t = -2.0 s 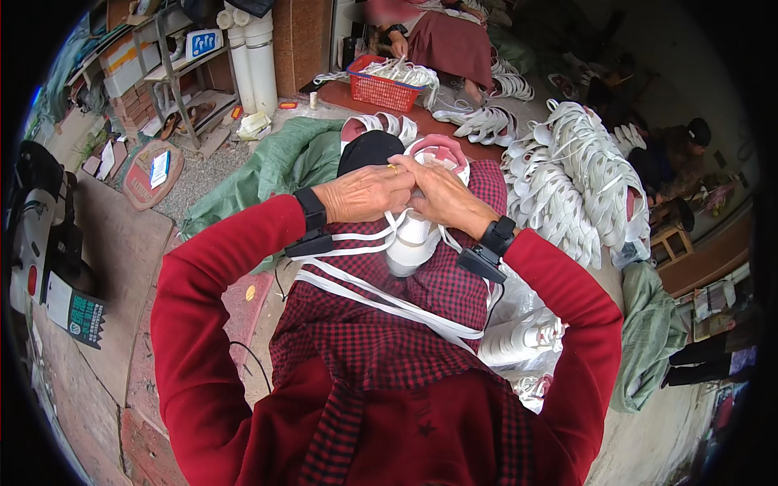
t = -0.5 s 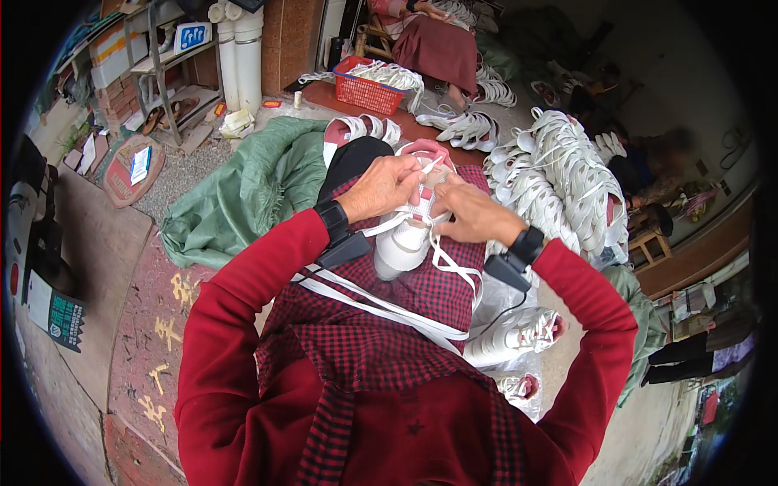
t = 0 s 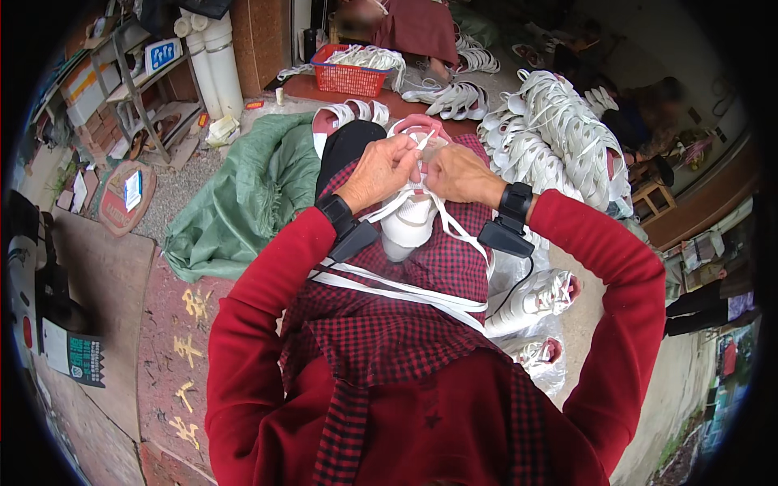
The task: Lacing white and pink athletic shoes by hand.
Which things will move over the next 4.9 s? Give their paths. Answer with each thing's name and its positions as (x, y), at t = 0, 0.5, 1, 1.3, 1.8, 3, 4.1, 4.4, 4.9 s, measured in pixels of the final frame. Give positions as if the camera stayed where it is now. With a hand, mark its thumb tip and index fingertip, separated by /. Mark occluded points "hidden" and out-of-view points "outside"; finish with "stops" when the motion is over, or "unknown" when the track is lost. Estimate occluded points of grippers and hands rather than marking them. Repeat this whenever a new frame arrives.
white and pink sneaker: (412, 191) (413, 193) (414, 192) (416, 184) (427, 186) (414, 190) (409, 196) (407, 188) (413, 184)
white flat shoelace: (419, 192) (428, 175) (427, 172) (414, 180) (408, 133) (407, 134) (405, 167) (402, 158) (423, 125)
right hand: (430, 179)/(434, 173) (445, 125)/(437, 132) (430, 123)/(425, 133) (404, 246)/(402, 220) (422, 243)/(416, 225) (429, 162)/(425, 154) (406, 111)/(409, 126) (382, 104)/(390, 114) (434, 53)/(430, 72)

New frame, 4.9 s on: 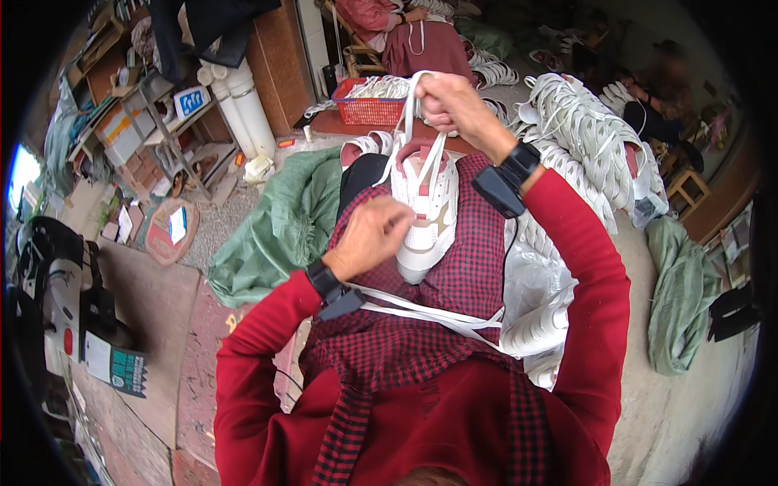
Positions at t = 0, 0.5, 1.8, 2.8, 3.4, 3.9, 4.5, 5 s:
white and pink sneaker: (422, 209) (425, 210) (426, 212) (426, 214) (427, 210) (402, 210) (424, 210) (424, 210)
white flat shoelace: (419, 152) (441, 150) (440, 131) (425, 138) (437, 134) (393, 112) (426, 135) (422, 207)
left hand: (413, 225)/(412, 220) (391, 203)/(389, 200) (407, 214)/(402, 204) (401, 184)/(404, 188) (406, 190)/(407, 188) (396, 204)/(398, 194) (378, 196)/(371, 203) (272, 194)/(266, 187)
right hand: (418, 82)/(418, 100) (462, 59)/(440, 84) unknown

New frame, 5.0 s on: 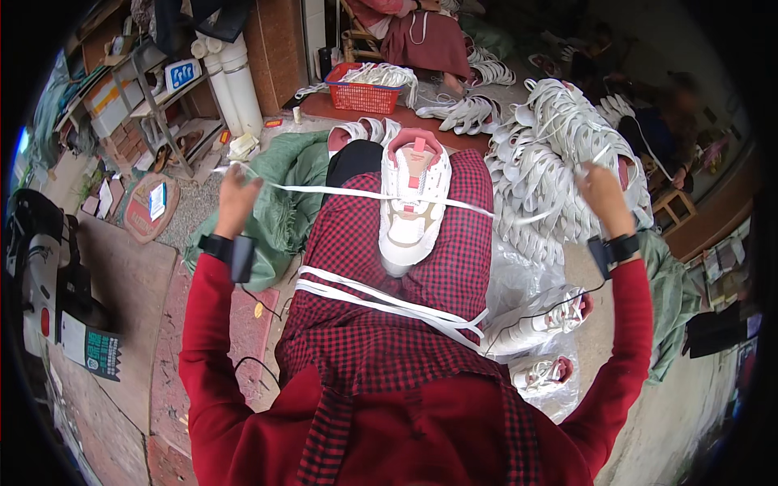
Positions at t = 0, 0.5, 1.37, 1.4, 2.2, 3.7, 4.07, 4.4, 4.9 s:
left hand: (257, 175)/(252, 167) (395, 202)/(391, 191) (362, 199)/(353, 184) (359, 202)/(351, 184) (78, 189)/(79, 172) (379, 197)/(378, 197) (384, 197)/(382, 196) stops
right hand: (578, 173)/(580, 168) (422, 215)/(419, 196) (461, 206)/(465, 200) (463, 209)/(468, 201) (693, 218)/(694, 199) (424, 214)/(424, 211) (420, 195)/(424, 190) (436, 177)/(424, 167) (417, 188)/(401, 179)

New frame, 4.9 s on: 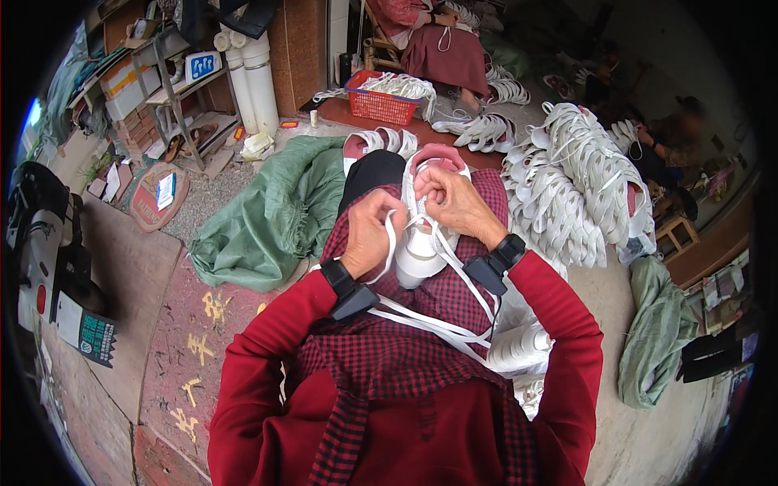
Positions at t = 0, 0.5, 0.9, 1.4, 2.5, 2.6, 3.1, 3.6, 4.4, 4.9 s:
white flat shoelace: (422, 220) (423, 219) (421, 216) (411, 223) (441, 227) (443, 226) (439, 227) (419, 205) (415, 214) (415, 207)
left hand: (403, 213)/(399, 211) (407, 208)/(404, 205) (402, 207)/(400, 202) (396, 203)/(418, 196) (431, 211)/(428, 211) (431, 210)/(433, 207) (438, 218)/(441, 213) (315, 147)/(312, 148) (425, 127)/(425, 135) (207, 190)/(208, 190)
right hand: (434, 201)/(419, 191) (430, 199)/(412, 188) (428, 199)/(413, 181) (415, 209)/(416, 176) (449, 223)/(444, 200) (455, 224)/(458, 202) (456, 220)/(457, 204) (453, 206)/(446, 201) (428, 215)/(428, 215) (579, 199)/(576, 202)

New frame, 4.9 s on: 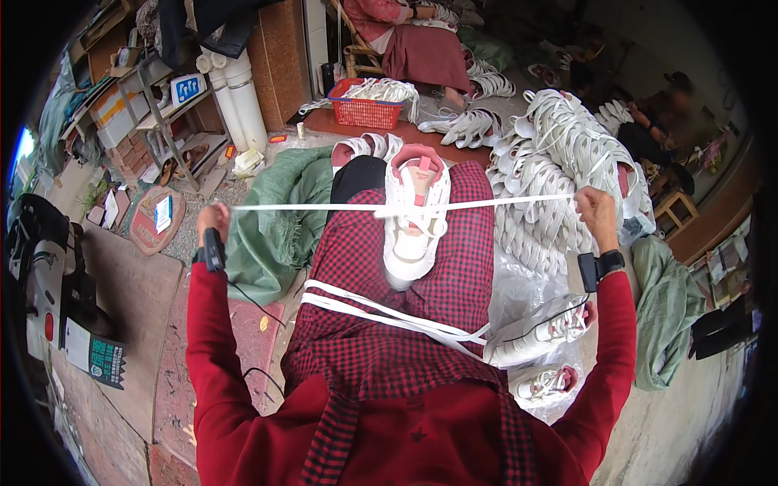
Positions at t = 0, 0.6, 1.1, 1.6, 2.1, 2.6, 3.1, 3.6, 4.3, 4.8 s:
white flat shoelace: (412, 210) (419, 212) (421, 211) (419, 207) (423, 207) (425, 210) (422, 207) (422, 209) (426, 208) (429, 224)
left hand: (217, 203)/(218, 202) (396, 218)/(390, 212) (392, 203)/(383, 198) (335, 200)/(326, 205) (410, 183)/(409, 164) (415, 186)/(411, 170) (420, 184)/(411, 168) (401, 206)/(394, 196) (175, 166)/(181, 156) (154, 171)/(160, 155)
right hand: (576, 193)/(573, 196) (453, 231)/(438, 226) (450, 206)/(459, 208) (502, 196)/(514, 216) (449, 178)/(452, 170) (447, 185)/(445, 179) (435, 182)/(444, 183) (448, 201)/(455, 207) (644, 223)/(642, 213) (618, 232)/(618, 222)

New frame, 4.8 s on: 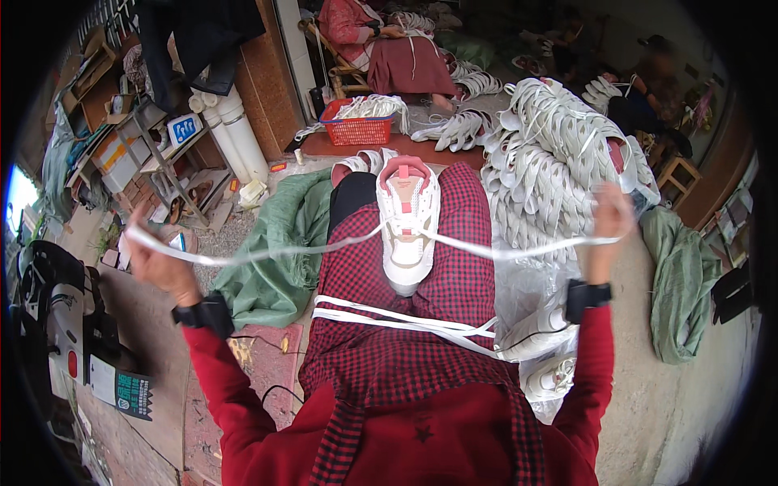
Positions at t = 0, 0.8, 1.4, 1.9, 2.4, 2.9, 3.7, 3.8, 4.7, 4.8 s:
left hand: (143, 224)/(147, 207) (382, 216)/(379, 217) (382, 213)/(375, 211) (390, 211)/(384, 199) (377, 207)/(385, 197) (378, 214)/(384, 202) (398, 198)/(399, 203) (395, 196)/(395, 202) (387, 208)/(384, 207) (389, 209)/(384, 208)
right hand: (606, 198)/(604, 188) (428, 221)/(431, 218) (422, 209)/(425, 205) (423, 210)/(420, 194) (410, 201)/(406, 187) (396, 198)/(398, 190) (420, 188)/(412, 171) (415, 188)/(408, 171) (396, 182)/(392, 183) (395, 183)/(391, 184)

